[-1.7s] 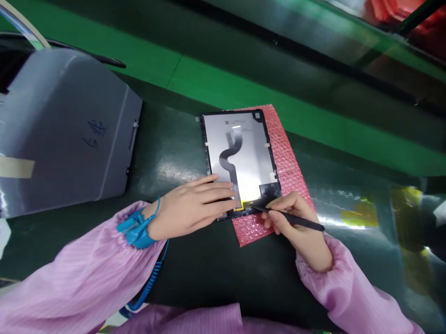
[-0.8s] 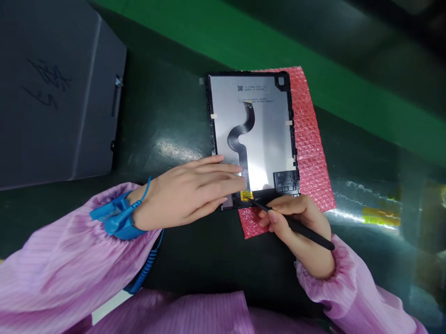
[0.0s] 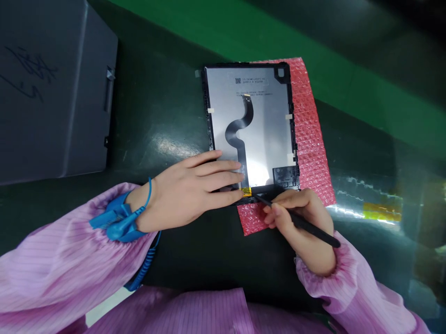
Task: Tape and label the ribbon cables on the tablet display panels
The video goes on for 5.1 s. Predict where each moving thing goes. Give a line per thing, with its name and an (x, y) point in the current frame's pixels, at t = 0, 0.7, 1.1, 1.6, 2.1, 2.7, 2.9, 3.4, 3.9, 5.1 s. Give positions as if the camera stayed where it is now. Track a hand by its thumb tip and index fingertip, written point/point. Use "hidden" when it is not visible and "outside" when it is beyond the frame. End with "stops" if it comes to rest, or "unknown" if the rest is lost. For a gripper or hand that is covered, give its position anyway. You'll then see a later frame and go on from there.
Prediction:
black tweezers: (297, 220) (325, 221) (355, 231) (396, 126) (267, 126) (258, 128) (254, 107) (357, 183) (358, 192) hidden
tablet display panel: (251, 133) (255, 141) (255, 141) (255, 141) (250, 141) (250, 140) (250, 139) (265, 119) (313, 12) outside
red bubble wrap sleeve: (298, 147) (298, 147) (298, 147) (298, 147) (298, 147) (298, 147) (298, 147) (310, 154) (341, 28) outside
white tape strip: hidden hidden hidden (296, 127) (225, 142) (220, 163) (221, 155) hidden hidden hidden
left hand: (216, 195)/(242, 197) outside/(47, 210) (149, 245)/(179, 226) (226, 183)/(251, 150) (204, 156)/(224, 154) (217, 165)/(231, 155) (214, 164)/(230, 154) (253, 187)/(276, 167) (356, 120)/(380, 80) unknown
right hand: (271, 210)/(282, 214) (303, 203)/(308, 209) (332, 219)/(317, 207) (282, 137)/(346, 143) (223, 138)/(261, 130) (215, 142)/(254, 123) (210, 116)/(249, 103) (323, 179)/(335, 177) (341, 178)/(348, 177) unknown

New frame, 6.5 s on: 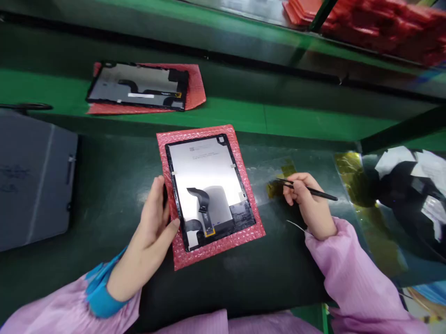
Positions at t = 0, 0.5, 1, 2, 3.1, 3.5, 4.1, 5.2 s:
black tweezers: (308, 190) (306, 196) (281, 224) (247, 245) (264, 237) (262, 252) (274, 202) (208, 183)
tablet display panel: (210, 191) (210, 188) (211, 188) (208, 185) (206, 191) (206, 191) (203, 190) (195, 189)
red bubble wrap sleeve: (210, 197) (210, 191) (209, 187) stops
white tape strip: hidden hidden hidden hidden hidden hidden (251, 198) (184, 188)
small yellow tape piece: hidden (273, 190) (243, 214) (213, 234) stops
left hand: (175, 217)/(157, 177) (193, 244)/(209, 230) (196, 248)/(207, 242) (196, 250)/(207, 241) unknown
right hand: (292, 180)/(289, 180) (282, 188)/(288, 194) (266, 216)/(274, 224) (221, 242)/(230, 245) (245, 226)/(252, 236) (246, 239)/(239, 236) (236, 206)/(265, 203) (191, 191)/(206, 187)

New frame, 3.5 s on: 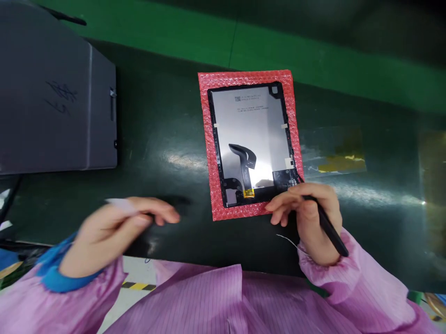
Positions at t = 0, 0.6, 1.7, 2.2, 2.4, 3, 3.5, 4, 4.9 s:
black tweezers: (323, 219) (372, 161) (254, 136) (255, 130) (253, 115) (335, 153) (381, 168) (367, 173) (396, 180)
tablet display panel: (252, 145) (251, 142) (249, 144) (251, 145) (252, 146) (253, 143) (276, 22) outside outside
red bubble wrap sleeve: (251, 145) (251, 145) (251, 145) (251, 145) (251, 145) (257, 145) (283, 23) outside outside
clear film sheet with yellow tape pieces: (333, 151) (333, 151) (333, 151) (333, 151) (333, 151) (332, 146) (331, 143) (285, 159) (276, 164)
white tape strip: (122, 205) (318, 166) (243, 147) (239, 152) (236, 148) outside stops
left hand: (170, 219)/(192, 216) (235, 180)/(246, 173) (198, 157)/(232, 156) (200, 157)/(233, 156) (206, 156)/(232, 153) (240, 208)/(260, 184) (311, 68)/(308, 32) (278, 189)/(295, 167) (266, 189)/(286, 174)
right hand: (302, 203)/(290, 198) (302, 162)/(345, 164) (231, 143)/(251, 141) (224, 141)/(253, 129) (222, 127)/(252, 114) (307, 155)/(320, 149) (360, 162)/(360, 158) (349, 170)/(342, 166) (365, 155)/(368, 169)

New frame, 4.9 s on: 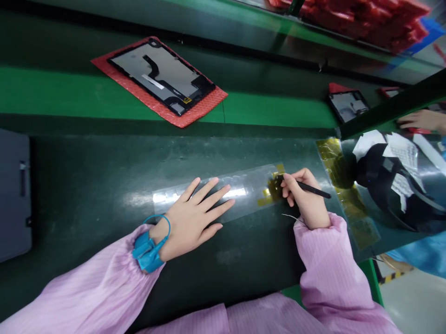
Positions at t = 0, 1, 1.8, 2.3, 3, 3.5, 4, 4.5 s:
black tweezers: (307, 187) (308, 183) (315, 184) (322, 130) (312, 97) (172, 239) (252, 232) (235, 252)
tablet display panel: (348, 106) (348, 106) (348, 106) (317, 102) (279, 72) (133, 198) (176, 215) (161, 213)
red bubble wrap sleeve: (340, 91) (340, 91) (340, 91) (308, 84) (282, 102) (167, 184) (172, 184) (175, 180)
clear film sheet with yellow tape pieces: (222, 197) (221, 197) (221, 197) (224, 197) (227, 199) (254, 204) stops
small yellow tape piece: hidden (278, 178) (277, 180) (321, 149) (267, 168) (171, 200) (205, 210) (192, 256)
left hand: (220, 222)/(234, 202) (223, 225)/(236, 202) (221, 223)/(235, 203) (218, 222)/(234, 203) (217, 221)/(235, 209) (130, 184)/(170, 163) (126, 186)/(100, 155) (178, 282)/(188, 259)
right hand: (283, 173)/(291, 181) (285, 173)/(292, 181) (290, 173)/(296, 183) (315, 127)/(318, 128) (296, 101)/(307, 96) (159, 245)/(151, 261) (230, 217)/(219, 217) (215, 258)/(222, 256)

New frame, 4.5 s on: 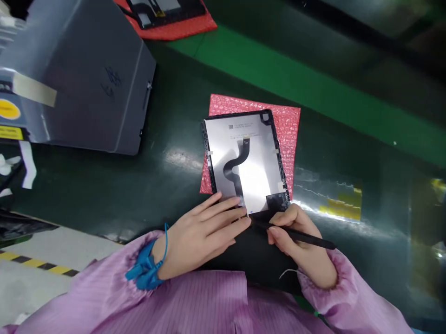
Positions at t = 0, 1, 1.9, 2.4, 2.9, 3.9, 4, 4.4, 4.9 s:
black tweezers: (296, 235) (288, 247) (300, 237) (320, 238) (318, 247) (252, 170) (253, 169) (247, 138) (340, 211)
tablet display panel: (246, 165) (244, 162) (245, 158) (246, 173) (246, 173) (234, 175) (232, 174) (228, 176) (263, 136)
red bubble wrap sleeve: (252, 144) (252, 144) (252, 144) (252, 144) (252, 144) (252, 144) (252, 144) (252, 144) (268, 115)
white tape strip: hidden hidden hidden hidden (106, 228) (214, 187) (214, 186) (216, 177) (331, 7)
left hand: (232, 231)/(247, 218) (232, 231)/(247, 217) (231, 232)/(251, 222) (38, 204)/(142, 176) (134, 237)/(161, 200) (218, 202)/(228, 188) (220, 202)/(229, 188) (221, 203)/(229, 187) (246, 192)/(270, 176)
right hand: (270, 229)/(280, 231) (259, 236)/(262, 249) (282, 223)/(291, 232) (309, 222)/(300, 220) (297, 230)/(289, 232) (217, 178)/(247, 171) (218, 178)/(247, 171) (216, 143)/(242, 135) (318, 203)/(324, 199)

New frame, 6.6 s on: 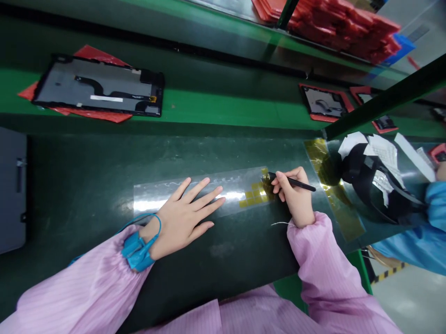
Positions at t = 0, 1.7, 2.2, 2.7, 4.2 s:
black tweezers: (293, 182) (295, 182) (314, 118) (297, 107) (220, 232)
tablet display panel: (324, 102) (324, 102) (298, 97) (275, 88) (77, 226)
red bubble wrap sleeve: (328, 105) (328, 105) (304, 103) (276, 96) (172, 202)
clear film sheet with yellow tape pieces: (203, 197) (202, 212) stops
white tape strip: hidden hidden hidden (5, 212) (175, 216)
small yellow tape piece: (265, 173) (265, 164) hidden hidden (181, 226)
right hand: (277, 172)/(287, 178) (286, 166)/(276, 173) (313, 122)/(303, 122) (296, 111)/(291, 111) (197, 232)/(213, 230)

